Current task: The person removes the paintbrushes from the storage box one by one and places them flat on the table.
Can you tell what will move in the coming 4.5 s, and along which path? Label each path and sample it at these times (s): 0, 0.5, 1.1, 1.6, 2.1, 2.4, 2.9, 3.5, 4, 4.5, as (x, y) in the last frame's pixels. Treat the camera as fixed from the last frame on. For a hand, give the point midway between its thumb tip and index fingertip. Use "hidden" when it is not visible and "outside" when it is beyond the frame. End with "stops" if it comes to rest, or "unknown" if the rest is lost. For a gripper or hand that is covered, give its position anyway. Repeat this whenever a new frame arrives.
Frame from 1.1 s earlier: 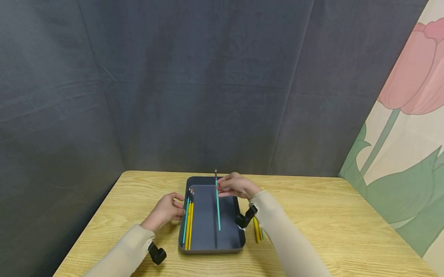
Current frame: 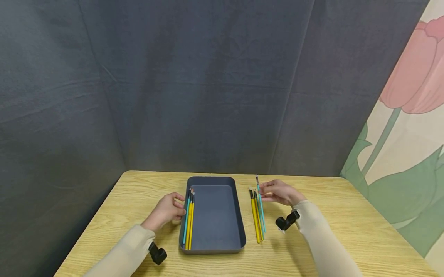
teal paintbrush: (261, 205) (263, 208) (262, 210) (262, 211) (262, 211) (261, 212) (262, 217) stops
right hand: (264, 190) (267, 196) (267, 200) (265, 201) (264, 202) (264, 203) (265, 201) (260, 192) (244, 188) (228, 188)

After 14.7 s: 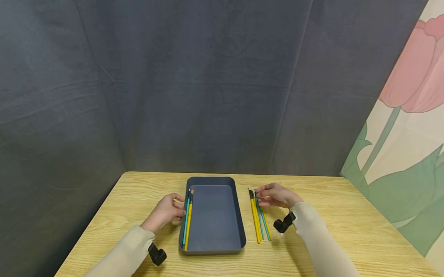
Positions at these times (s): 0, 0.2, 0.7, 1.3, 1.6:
right hand: (262, 194) (254, 192) (236, 187) (217, 187) (210, 190)

